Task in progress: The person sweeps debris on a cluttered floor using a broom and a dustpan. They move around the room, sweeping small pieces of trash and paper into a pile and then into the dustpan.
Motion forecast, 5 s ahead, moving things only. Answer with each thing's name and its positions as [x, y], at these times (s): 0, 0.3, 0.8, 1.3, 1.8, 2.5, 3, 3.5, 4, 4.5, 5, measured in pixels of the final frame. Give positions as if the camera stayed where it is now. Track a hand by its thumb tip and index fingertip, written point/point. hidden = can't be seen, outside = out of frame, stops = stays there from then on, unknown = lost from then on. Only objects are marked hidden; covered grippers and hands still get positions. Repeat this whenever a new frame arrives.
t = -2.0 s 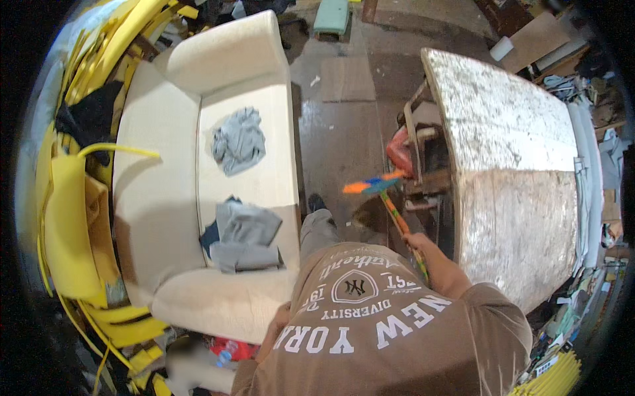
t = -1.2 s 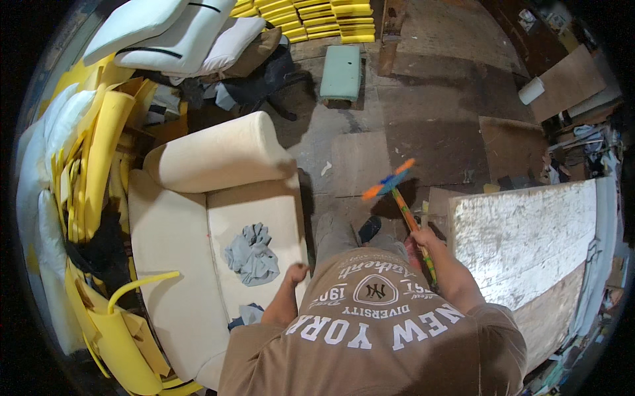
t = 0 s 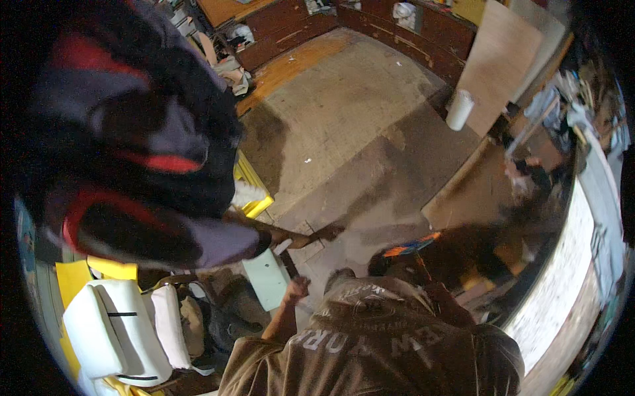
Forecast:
broom with orange and blue bristles: [420, 260] [407, 172] [388, 132] [332, 78] [296, 62] [267, 56] [295, 61] [292, 60] [278, 41] [310, 32] [327, 35]
left hand: [293, 295]/[305, 281] [329, 294]/[326, 295] [309, 135]/[305, 133] [267, 159]/[266, 166] [278, 143]/[280, 146] [218, 102]/[219, 104] [217, 91]/[217, 97] [206, 82]/[211, 83] [220, 68]/[221, 71] [233, 56]/[233, 59] [256, 37]/[256, 40]
right hand: [424, 283]/[425, 289] [435, 212]/[436, 218] [418, 162]/[420, 167] [362, 92]/[364, 95] [325, 64]/[328, 68] [280, 66]/[282, 67] [300, 58]/[302, 59] [296, 66]/[298, 68] [288, 46]/[289, 48] [307, 31]/[308, 33] [334, 38]/[334, 39]

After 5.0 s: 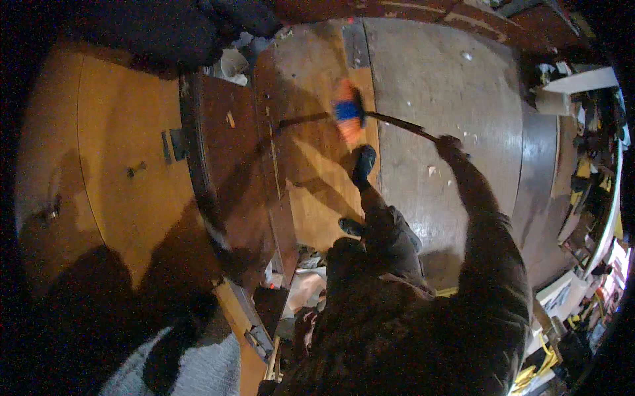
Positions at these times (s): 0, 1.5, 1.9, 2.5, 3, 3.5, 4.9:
broom with orange and blue bristles: [379, 117] [391, 54] [323, 52] [478, 84] [414, 41] [503, 85] [485, 128]
left hand: [301, 281]/[301, 276] [292, 274]/[292, 265] [263, 195]/[267, 194] [256, 176]/[259, 176] [261, 146]/[262, 147] [291, 130]/[291, 131] [273, 79]/[273, 82]
right hand: [449, 144]/[452, 146] [440, 95]/[443, 100] [383, 85]/[387, 91] [488, 135]/[489, 140] [443, 82]/[442, 85] [530, 139]/[529, 143] [501, 181]/[497, 183]

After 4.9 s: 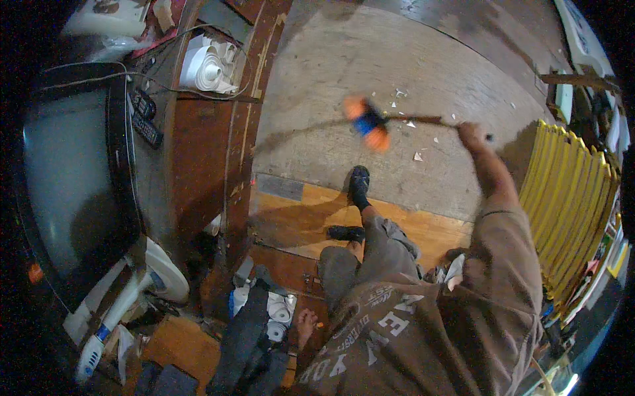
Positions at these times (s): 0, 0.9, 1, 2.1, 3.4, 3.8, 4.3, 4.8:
broom with orange and blue bristles: [397, 117] [441, 118] [456, 113] [491, 140] [440, 225] [541, 125] [493, 231] [546, 211]
left hand: [308, 314]/[309, 310] [230, 255]/[230, 253] [229, 248]/[228, 245] [268, 82]/[265, 81] outside [467, 10]/[460, 8] [500, 47]/[492, 43] [560, 84]/[556, 82]
right hand: [458, 130]/[459, 131] [465, 162]/[464, 165] [461, 180]/[461, 182] [439, 178]/[439, 173] [435, 198]/[432, 199] [520, 126]/[518, 125] [487, 204]/[487, 204] [534, 209]/[530, 209]

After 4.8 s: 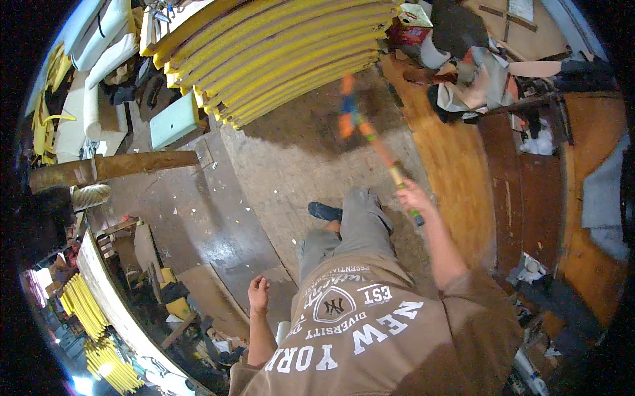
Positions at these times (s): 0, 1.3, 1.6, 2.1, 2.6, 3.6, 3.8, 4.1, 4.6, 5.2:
broom with orange and blue bristles: [366, 130] [262, 124] [321, 104] [204, 166] [218, 185] [180, 151] [183, 176] [182, 144] [187, 139] [208, 158]
left hand: [265, 280]/[265, 277] [291, 248]/[284, 244] [303, 283]/[302, 283] [274, 296]/[276, 296] [277, 294]/[279, 293] [265, 291]/[269, 291] [258, 292]/[263, 291] [272, 287]/[276, 286] [275, 284]/[280, 284] [270, 281]/[277, 281]
right hand: [398, 187]/[398, 181] [305, 141]/[306, 142] [342, 134]/[340, 131] [245, 165]/[246, 165] [235, 190]/[236, 190] [202, 157]/[205, 155] [201, 157]/[204, 157] [206, 150]/[208, 146] [212, 146]/[216, 144] [229, 162]/[229, 161]

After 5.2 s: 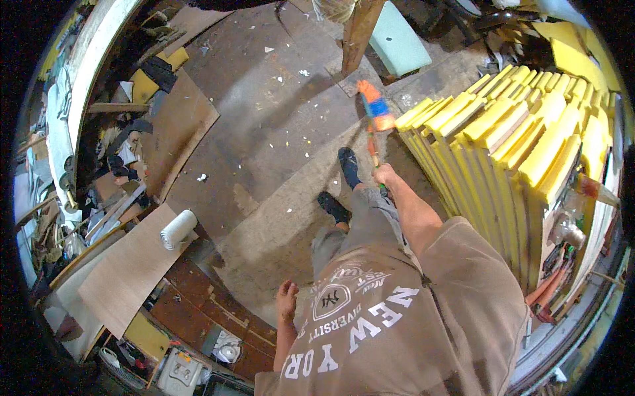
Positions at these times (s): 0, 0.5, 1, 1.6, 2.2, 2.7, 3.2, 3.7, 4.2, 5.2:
broom with orange and blue bristles: [373, 134] [418, 206] [320, 117] [321, 229] [302, 170] [302, 142] [299, 274] [253, 140] [235, 290] [188, 294]
left hand: [293, 285]/[289, 280] [283, 273]/[281, 269] [293, 282]/[290, 279] [365, 305]/[363, 303] [385, 290]/[382, 288] [391, 310]/[390, 309] [397, 306]/[398, 304] [368, 299]/[368, 296] [329, 315]/[328, 312] [296, 346]/[298, 341]
right hand: [377, 172]/[376, 166] [419, 244]/[419, 241] [357, 169]/[356, 163] [361, 216]/[361, 211] [374, 166]/[368, 158] [344, 152]/[347, 150] [345, 254]/[342, 250] [281, 151]/[282, 150] [256, 275]/[257, 269] [200, 289]/[203, 289]

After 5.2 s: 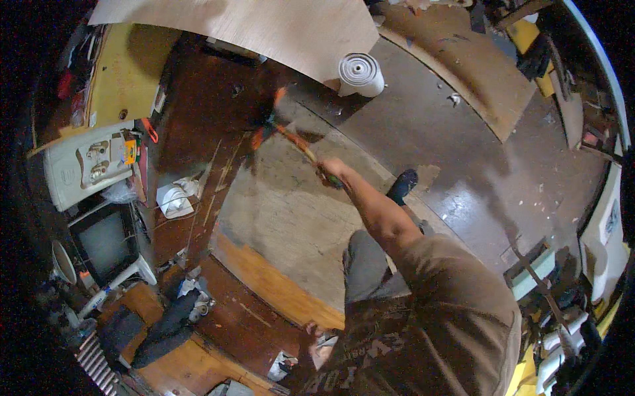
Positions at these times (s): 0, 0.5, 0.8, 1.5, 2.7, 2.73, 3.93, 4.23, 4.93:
broom with orange and blue bristles: [288, 135] [345, 164] [385, 146] [312, 193] [401, 229] [413, 232] [451, 271] [429, 273] [381, 334]
left hand: [311, 330]/[315, 324] [310, 311]/[313, 308] [294, 302]/[296, 299] [293, 292]/[292, 287] [296, 322]/[296, 318] [295, 319]/[294, 316] [304, 320]/[302, 312] [299, 311]/[297, 303] [326, 232]/[323, 222]
right hand: [318, 167]/[318, 170] [371, 221]/[371, 217] [408, 196]/[408, 194] [359, 242]/[358, 234] [413, 281]/[413, 276] [429, 285]/[429, 280] [433, 319]/[437, 312] [432, 307]/[434, 302] [353, 345]/[348, 343]

